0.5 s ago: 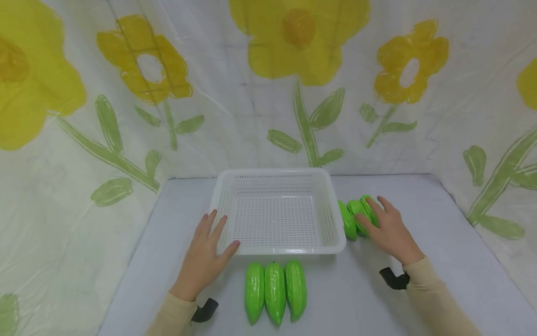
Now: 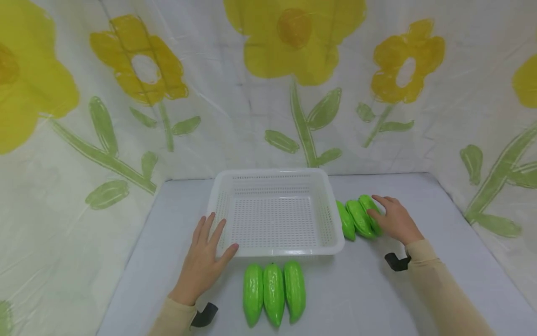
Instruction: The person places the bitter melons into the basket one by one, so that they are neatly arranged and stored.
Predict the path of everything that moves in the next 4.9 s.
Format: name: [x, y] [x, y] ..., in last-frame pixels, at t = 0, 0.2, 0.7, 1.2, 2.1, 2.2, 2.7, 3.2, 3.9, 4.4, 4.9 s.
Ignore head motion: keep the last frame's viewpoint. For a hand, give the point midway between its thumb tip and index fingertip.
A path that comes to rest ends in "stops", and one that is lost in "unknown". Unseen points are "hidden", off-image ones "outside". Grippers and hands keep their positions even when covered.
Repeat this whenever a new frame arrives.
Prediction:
green bitter melon: [370, 213] [370, 213] [372, 216] [373, 214] [371, 204] [367, 204] [327, 200] [287, 200] [246, 204] [238, 204] [233, 215]
right hand: [367, 204] [365, 202] [362, 202] [364, 200] [363, 188] [359, 188] [320, 184] [280, 184] [240, 190] [233, 191] [229, 202]

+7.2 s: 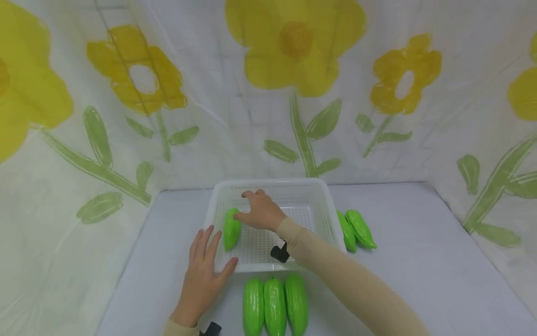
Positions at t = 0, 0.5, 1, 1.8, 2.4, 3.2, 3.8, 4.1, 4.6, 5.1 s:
right hand: [234, 205] [252, 203] [270, 202] [308, 198] [340, 198] [352, 206] [352, 214] [351, 215] [348, 217] [353, 212]

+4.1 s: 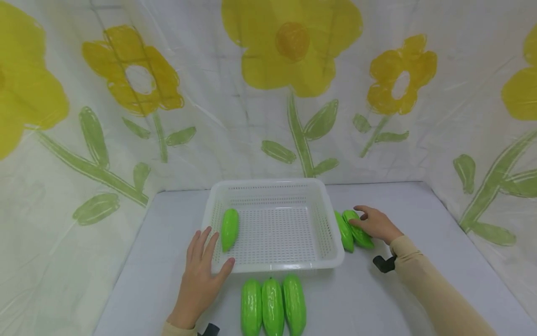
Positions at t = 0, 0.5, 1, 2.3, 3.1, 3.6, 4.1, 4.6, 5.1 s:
green bitter melon: [357, 229] [357, 229] [359, 226] [362, 219] [356, 210] [340, 210] [324, 209] [311, 212] [294, 217]
right hand: [348, 215] [346, 216] [351, 212] [352, 204] [347, 195] [331, 194] [315, 195] [302, 198] [284, 203]

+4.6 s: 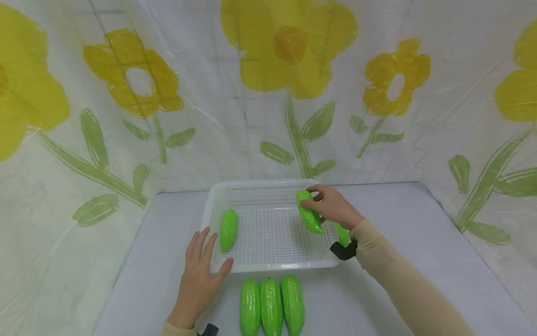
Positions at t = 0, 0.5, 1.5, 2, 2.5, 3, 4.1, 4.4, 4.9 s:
green bitter melon: [309, 212] [292, 216] [253, 222] [248, 223] [247, 224] stops
right hand: [300, 198] [282, 203] [244, 209] [240, 210] [240, 212] [238, 216] [242, 209] [240, 206] [244, 202]

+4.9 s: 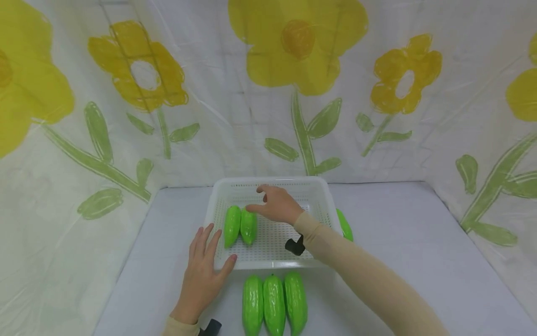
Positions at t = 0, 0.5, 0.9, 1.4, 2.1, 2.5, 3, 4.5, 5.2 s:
right hand: [248, 199] [269, 198] [285, 197] [302, 199] [329, 200] [337, 202] [338, 207] [333, 215] [337, 214]

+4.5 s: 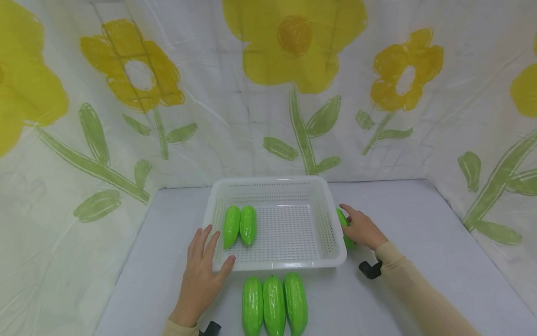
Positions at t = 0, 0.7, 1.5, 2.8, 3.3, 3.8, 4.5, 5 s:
green bitter melon: [345, 229] [346, 227] [355, 217] [303, 208] [276, 212] [267, 214] [263, 222] [263, 225]
right hand: [334, 215] [337, 213] [349, 204] [296, 193] [269, 198] [259, 201] [258, 211] [257, 213]

